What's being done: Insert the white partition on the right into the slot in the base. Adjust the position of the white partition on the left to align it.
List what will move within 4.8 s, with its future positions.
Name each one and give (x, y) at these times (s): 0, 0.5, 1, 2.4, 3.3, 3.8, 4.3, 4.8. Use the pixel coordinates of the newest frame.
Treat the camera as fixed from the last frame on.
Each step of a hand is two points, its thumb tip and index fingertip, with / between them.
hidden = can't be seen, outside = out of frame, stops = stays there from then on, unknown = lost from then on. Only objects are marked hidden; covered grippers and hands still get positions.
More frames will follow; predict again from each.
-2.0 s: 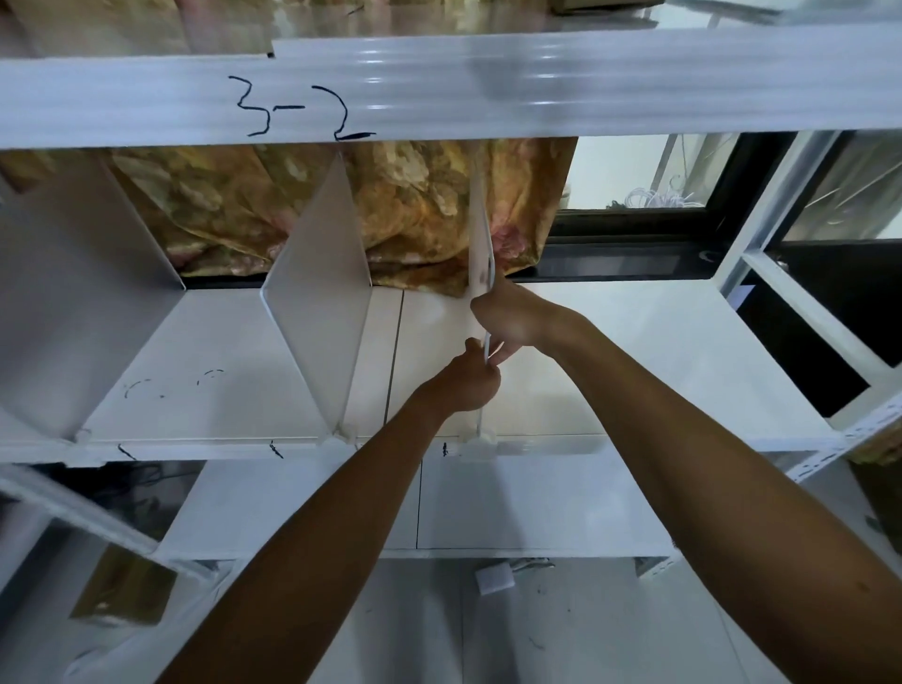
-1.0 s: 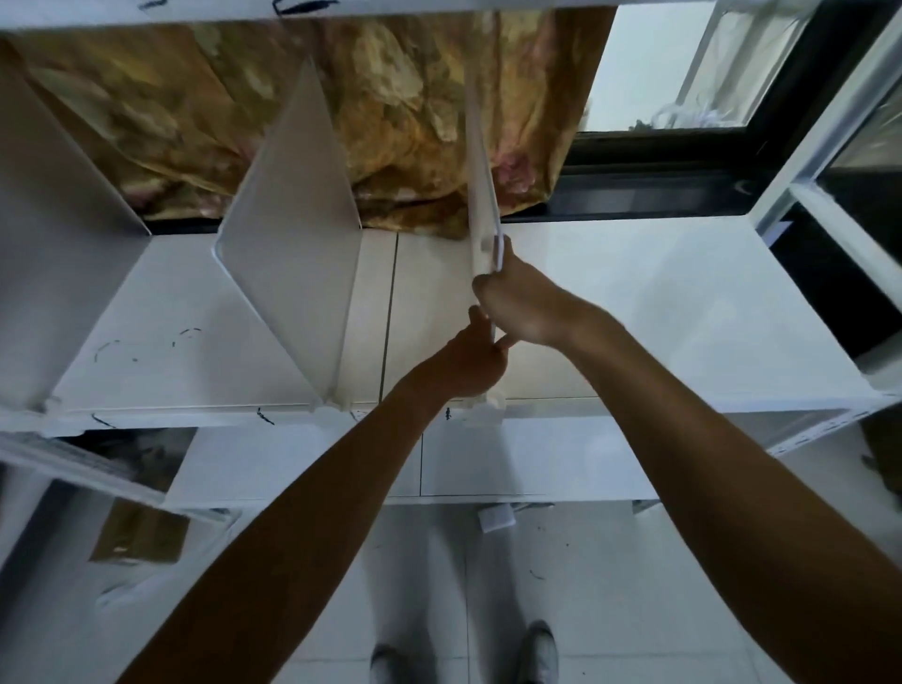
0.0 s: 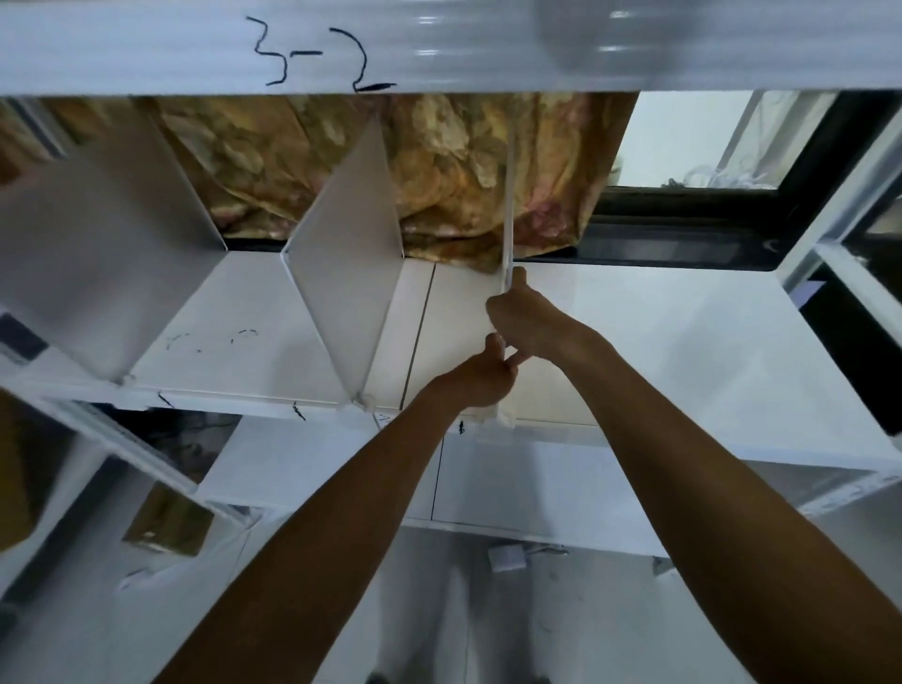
translucent white partition panel: (507, 261) (501, 264) (513, 215) stops
translucent white partition panel: (106, 254) (106, 254) (106, 254) (106, 254) (106, 254) (98, 272) (73, 265) (71, 256)
left hand: (514, 359)/(497, 334) (517, 376)/(505, 346) (312, 425)/(321, 413) (37, 422)/(56, 430) (106, 389)/(118, 405) (99, 381)/(116, 403) (101, 383)/(114, 405) (108, 381)/(117, 394)
right hand: (495, 313)/(504, 276) (491, 318)/(497, 290) (469, 413)/(490, 419) (157, 378)/(165, 373) (82, 377)/(134, 374) (80, 384)/(126, 379) (12, 286)/(59, 282) (11, 287)/(49, 274)

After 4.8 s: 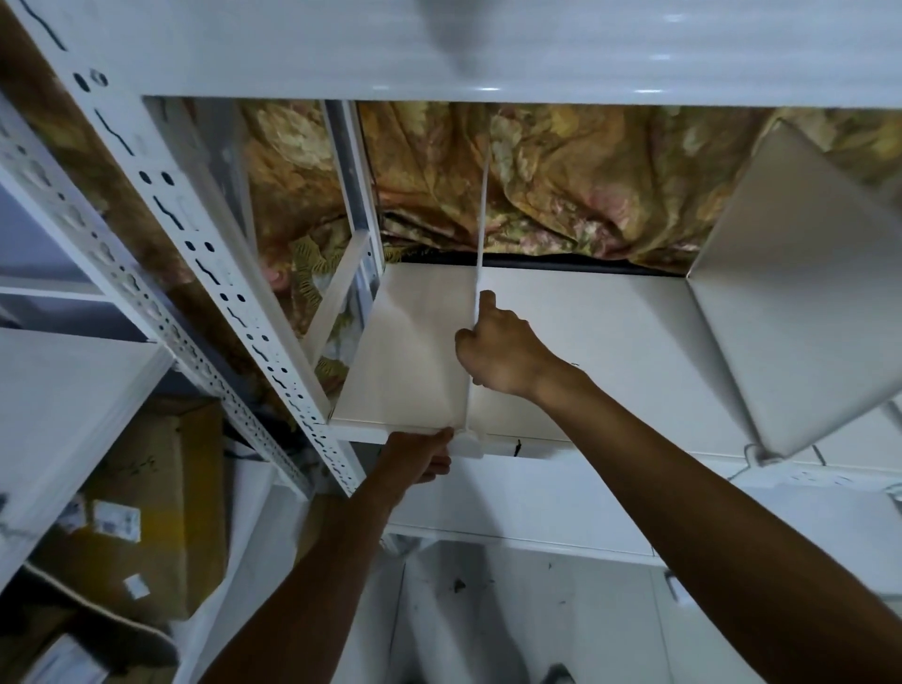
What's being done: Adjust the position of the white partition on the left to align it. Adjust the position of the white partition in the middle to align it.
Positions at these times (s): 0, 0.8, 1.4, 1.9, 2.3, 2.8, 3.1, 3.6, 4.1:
translucent white partition panel: (478, 289) (523, 285) (536, 281) (546, 281) (542, 280) (538, 283) (539, 287) (540, 280) (540, 280)
left hand: (457, 429)/(443, 440) (493, 432)/(481, 455) (504, 433)/(491, 454) (514, 432)/(499, 452) (513, 427)/(498, 449) (513, 429)/(498, 456) (511, 431)/(499, 460) (568, 487)/(577, 512) (794, 443)/(792, 444)
right hand: (465, 332)/(473, 312) (516, 338)/(521, 313) (530, 343)/(536, 307) (542, 343)/(543, 313) (540, 342)/(542, 322) (531, 340)/(525, 320) (537, 342)/(534, 322) (639, 425)/(630, 406) (805, 485)/(783, 492)

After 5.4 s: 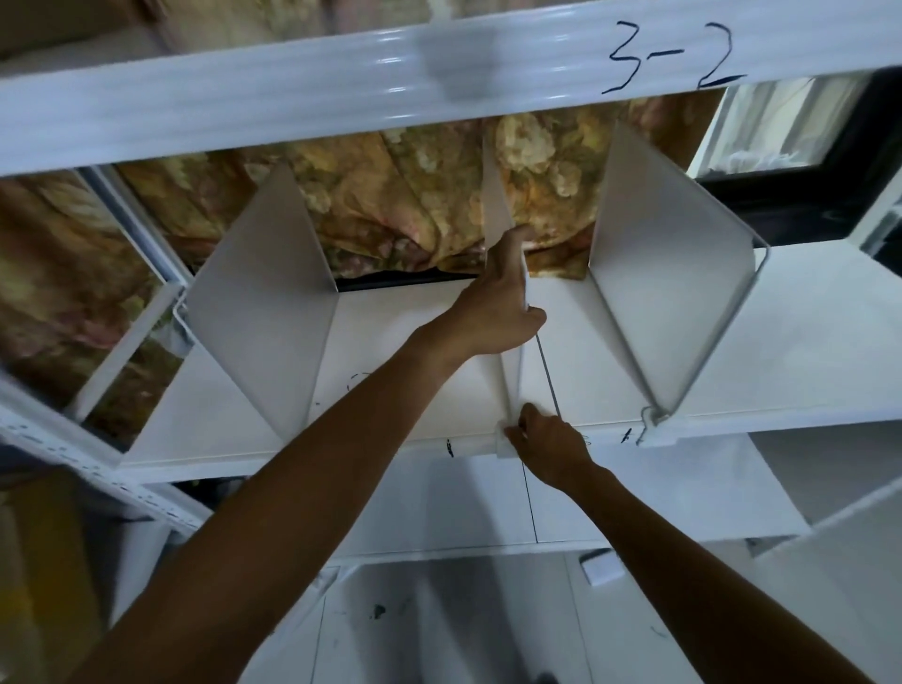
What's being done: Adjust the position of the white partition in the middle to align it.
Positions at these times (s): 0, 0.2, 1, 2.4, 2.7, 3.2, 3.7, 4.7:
translucent white partition panel: (507, 275) (504, 276) (492, 274) (442, 279) (438, 279) (423, 277) (431, 280) (427, 288)
left hand: (534, 310)/(536, 238) (527, 310)/(532, 240) (511, 316)/(498, 233) (444, 314)/(430, 224) (439, 314)/(425, 224) (425, 315)/(411, 228) (436, 314)/(428, 229) (440, 320)/(432, 226)
right hand: (507, 422)/(525, 425) (507, 422)/(523, 424) (507, 424)/(522, 429) (454, 427)/(468, 432) (447, 430)/(462, 433) (438, 431)/(454, 432) (434, 432)/(452, 431) (464, 458)/(453, 440)

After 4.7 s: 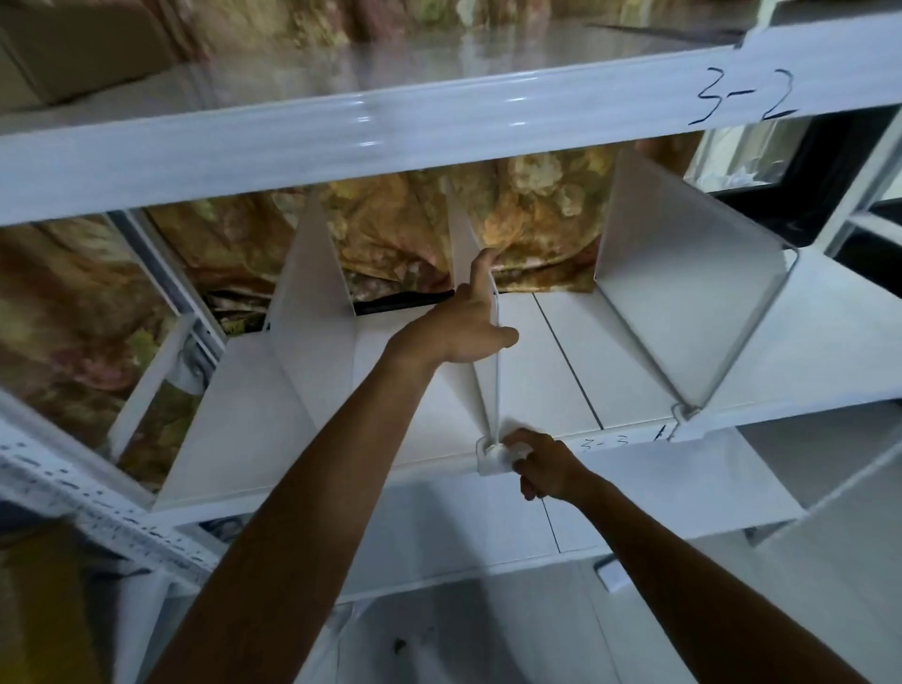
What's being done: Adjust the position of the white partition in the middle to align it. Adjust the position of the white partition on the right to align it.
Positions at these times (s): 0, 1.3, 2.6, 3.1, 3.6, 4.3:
left hand: (511, 331)/(496, 245) (690, 303)/(687, 278) (780, 302)/(798, 251) (785, 310)/(792, 249) (776, 296)/(773, 221) (751, 295)/(741, 229)
right hand: (520, 465)/(505, 449) (695, 453)/(684, 453) (684, 399)/(687, 388) (693, 415)/(700, 410) (696, 415)/(689, 406) (685, 418)/(691, 409)

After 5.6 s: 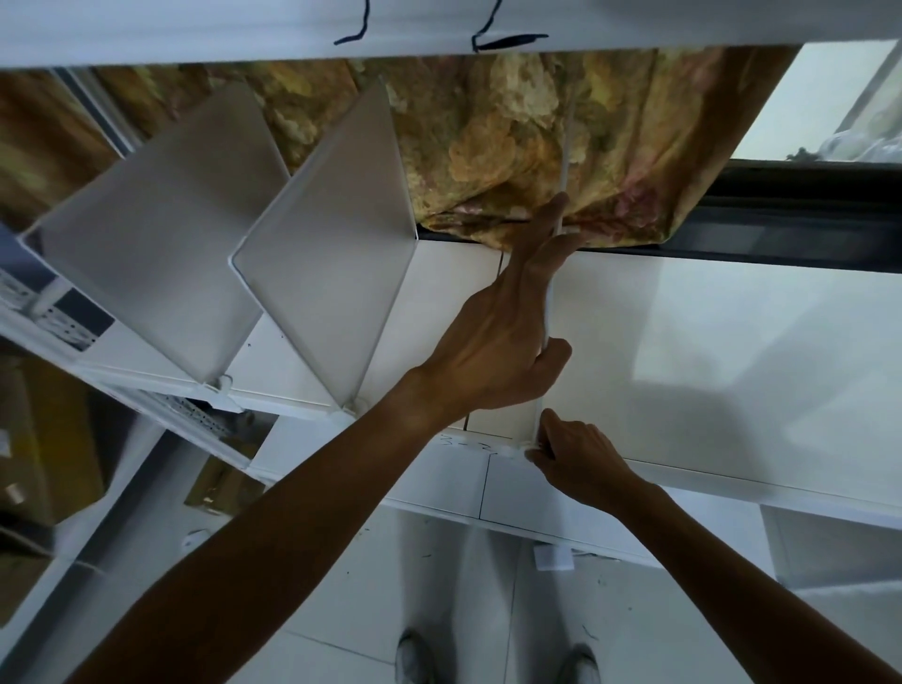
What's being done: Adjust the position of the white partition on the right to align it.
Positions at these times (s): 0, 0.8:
left hand: (554, 335)/(570, 235) (514, 401)/(501, 316)
right hand: (524, 449)/(543, 441) (530, 426)/(542, 434)

